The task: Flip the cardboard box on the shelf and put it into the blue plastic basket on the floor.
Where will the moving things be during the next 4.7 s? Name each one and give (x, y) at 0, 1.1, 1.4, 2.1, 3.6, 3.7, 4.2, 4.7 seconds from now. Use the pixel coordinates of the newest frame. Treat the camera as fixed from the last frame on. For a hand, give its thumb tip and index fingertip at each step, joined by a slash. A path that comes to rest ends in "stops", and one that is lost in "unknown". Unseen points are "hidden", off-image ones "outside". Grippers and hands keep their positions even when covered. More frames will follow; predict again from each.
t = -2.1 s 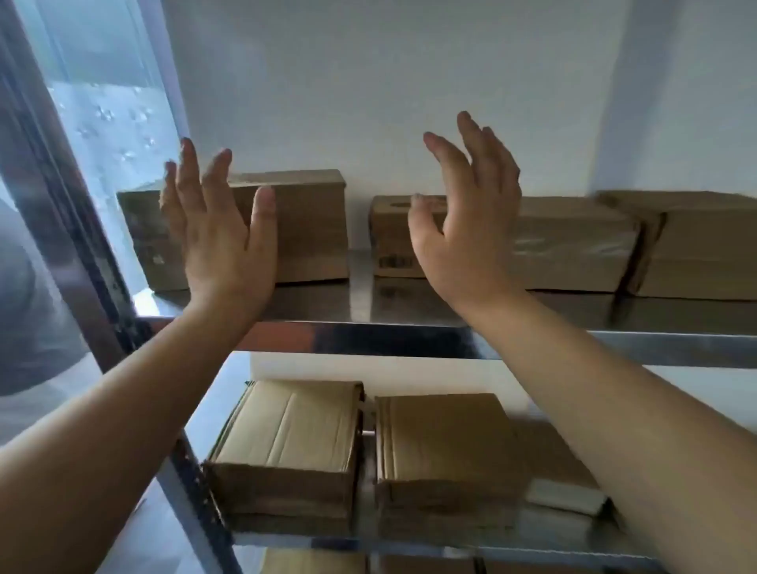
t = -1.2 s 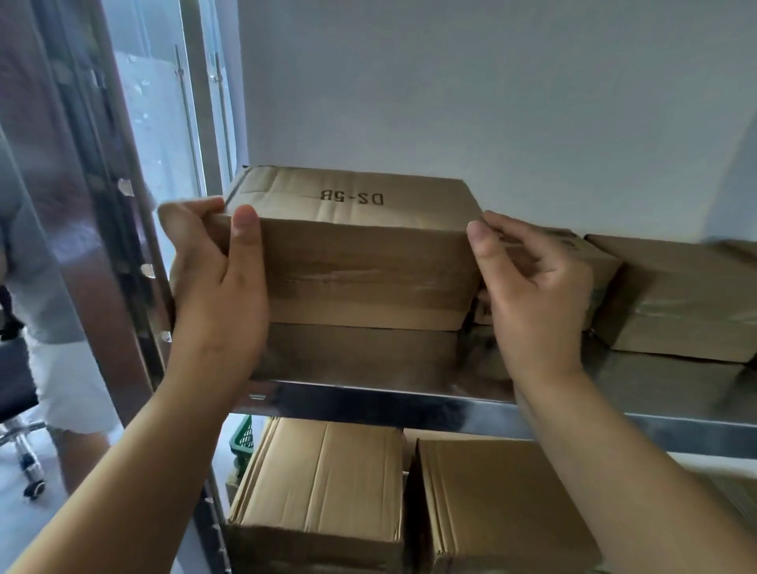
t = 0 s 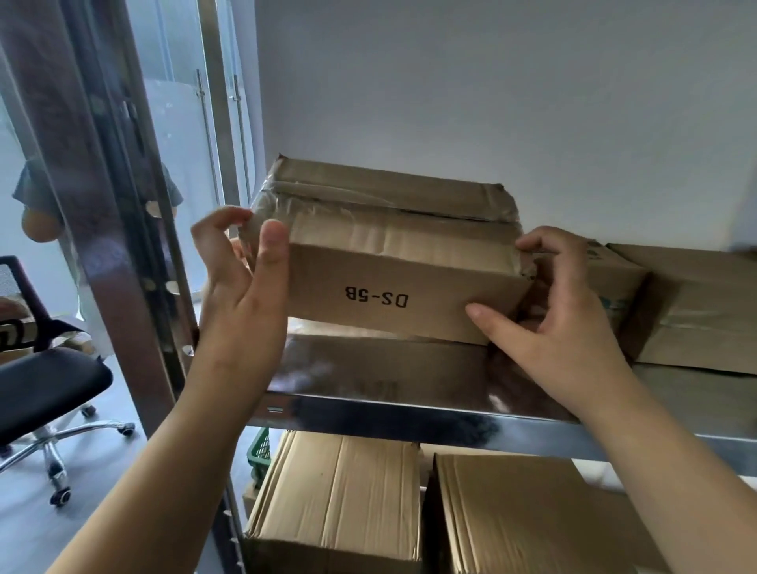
large cardboard box marked DS-5B: (388, 254) (387, 269) (387, 270) (387, 240) (362, 267) stops
left hand: (271, 222)/(254, 214) (301, 279)/(243, 176) (314, 273)/(270, 189) (288, 256)/(258, 212) (563, 340)/(553, 298) (555, 347)/(545, 299) (580, 344)/(558, 251) (580, 345)/(570, 246)
right hand: (466, 311)/(516, 247) (467, 334)/(516, 213) (460, 334)/(506, 213) (488, 300)/(525, 248) (645, 325)/(655, 256) (650, 322)/(658, 256) (624, 326)/(650, 256) (612, 331)/(657, 251)

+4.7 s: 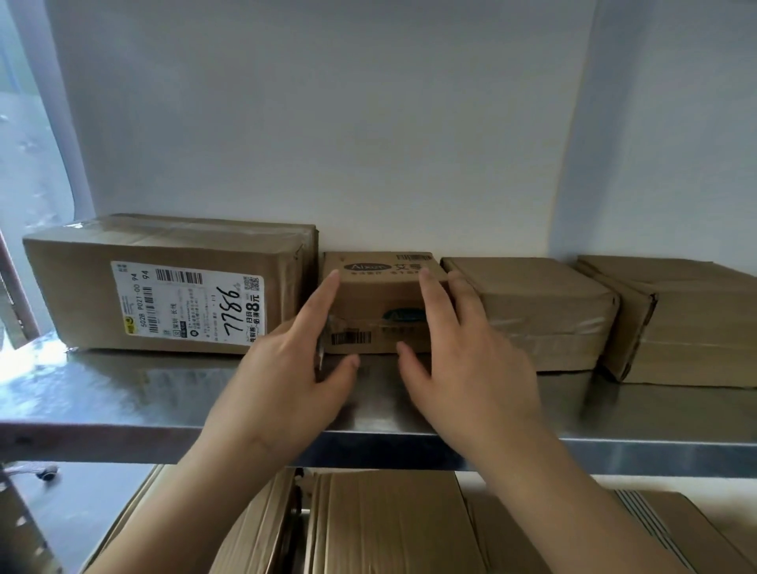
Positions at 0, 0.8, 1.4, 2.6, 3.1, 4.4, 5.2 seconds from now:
small Aixon cardboard box: (381, 302) (393, 312) (385, 312) (392, 316) (393, 311) (380, 294) (380, 294)
plain cardboard box with white label: (530, 311) (530, 311) (530, 311) (530, 311) (530, 311) (530, 311) (503, 299)
left hand: (359, 353)/(335, 257) (346, 340)/(315, 311) (328, 349)/(327, 262) (342, 354)/(333, 283) (347, 358)/(338, 316) (379, 350)/(346, 240) (554, 346)/(519, 289)
right hand: (393, 338)/(426, 259) (430, 353)/(438, 356) (413, 354)/(440, 264) (422, 360)/(442, 296) (419, 367)/(426, 368) (427, 361)/(426, 296) (570, 358)/(581, 308)

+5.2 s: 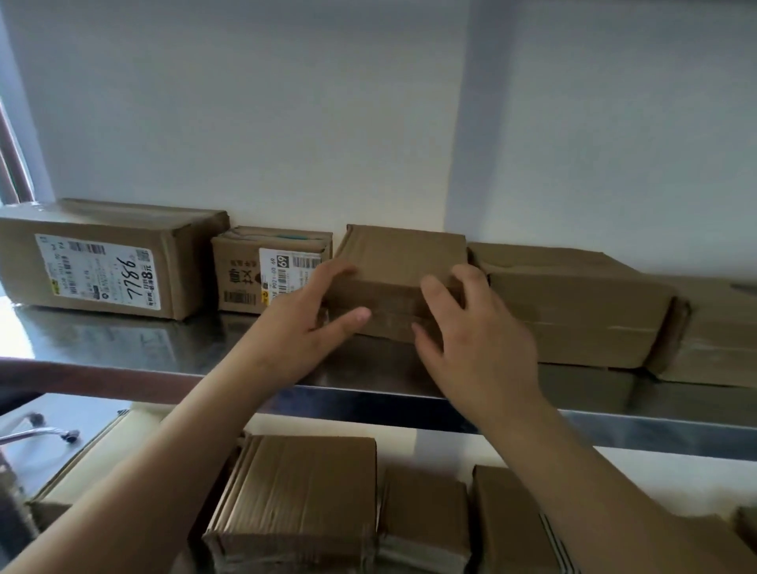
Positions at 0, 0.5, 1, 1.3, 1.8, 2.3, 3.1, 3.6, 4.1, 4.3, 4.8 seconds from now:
plain cardboard box with white label: (396, 282) (389, 276) (396, 290) (395, 282) (386, 287) (378, 299) (397, 286) (399, 275) (393, 273) stops
left hand: (369, 313)/(364, 266) (338, 303)/(320, 267) (357, 298)/(328, 225) (329, 273)/(333, 247) (331, 312)/(320, 230) (341, 287)/(336, 249) (336, 319)/(328, 303) (338, 315)/(345, 281) (343, 322)/(347, 285) (347, 326)/(355, 289) (465, 317)/(445, 248)
right hand: (414, 330)/(424, 285) (419, 312)/(440, 276) (430, 312)/(480, 243) (414, 313)/(459, 262) (417, 321)/(451, 259) (400, 331)/(431, 249) (418, 325)/(432, 286) (425, 322)/(420, 296) (413, 328)/(413, 295) (410, 332)/(412, 301) (578, 318)/(620, 259)

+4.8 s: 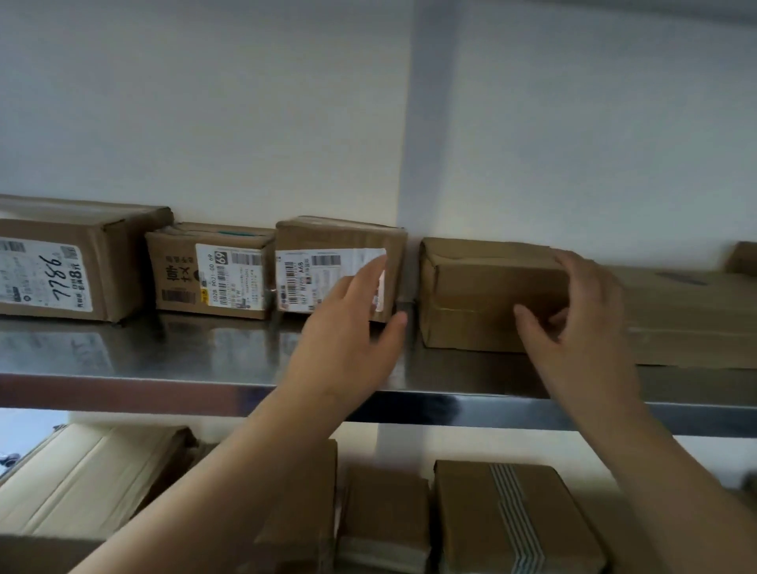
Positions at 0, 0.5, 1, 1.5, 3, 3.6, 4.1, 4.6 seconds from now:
cardboard box labeled A68: (503, 295) (522, 297) (523, 269) (517, 290) (530, 300) (535, 273) (521, 286) (515, 285)
left hand: (409, 308)/(388, 240) (461, 309)/(449, 244) (453, 305)/(445, 294) (445, 337)/(436, 229) (450, 347)/(451, 244) (439, 329)/(454, 295) (436, 338)/(465, 306) (447, 344)/(459, 279)
right hand: (517, 306)/(553, 249) (554, 310)/(591, 253) (545, 321)/(568, 295) (541, 332)/(612, 246) (557, 330)/(597, 323) (583, 314)/(596, 295) (560, 333)/(564, 314) (561, 334)/(554, 308)

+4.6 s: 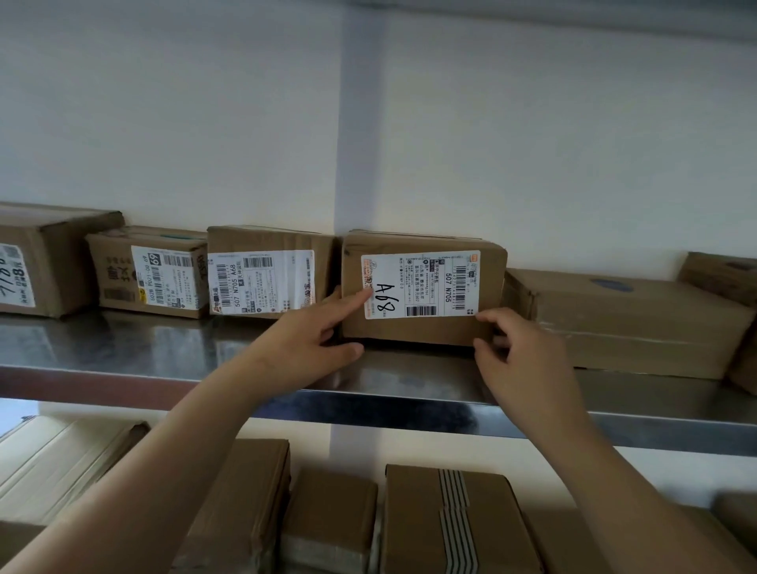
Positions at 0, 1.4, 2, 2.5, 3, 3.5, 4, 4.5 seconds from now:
long cardboard box with blue shield logo: (629, 323) (629, 323) (623, 319) (633, 298) (630, 309) (621, 318) (636, 307) (621, 312)
left hand: (360, 345)/(374, 283) (486, 319)/(459, 280) (580, 349)/(557, 269) (617, 365)/(563, 311) (595, 357)/(550, 291) (563, 347)/(550, 274) (578, 348)/(560, 311) (553, 347)/(550, 346)
right hand: (475, 338)/(472, 313) (706, 354)/(728, 306) (681, 359)/(737, 285) (682, 366)/(711, 331) (676, 363)/(718, 368) (683, 362)/(721, 306) (696, 363)/(730, 324) (681, 363)/(714, 359)

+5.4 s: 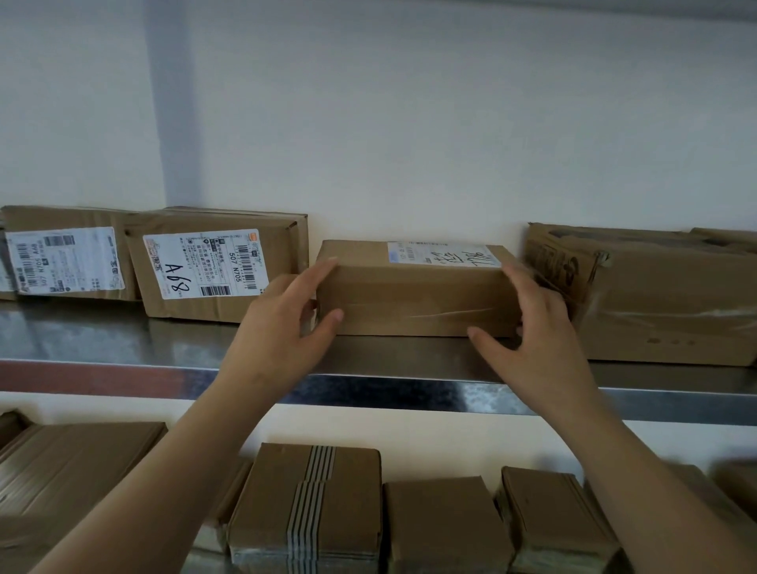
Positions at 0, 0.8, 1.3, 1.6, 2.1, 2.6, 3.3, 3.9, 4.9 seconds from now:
long cardboard box with blue shield logo: (416, 289) (416, 271) (407, 236) (406, 230) (419, 232) (424, 223) (546, 401) outside hidden
left hand: (339, 310)/(333, 255) (341, 307)/(335, 286) (354, 281)/(322, 205) (381, 252)/(336, 192) (413, 305)/(373, 229) (414, 287)/(372, 227) (473, 507)/(436, 395) unknown
right hand: (469, 329)/(502, 258) (471, 332)/(514, 263) (443, 345)/(507, 272) (417, 315)/(444, 317) (439, 299)/(450, 243) (452, 271)/(445, 239) (624, 523)/(588, 463) unknown

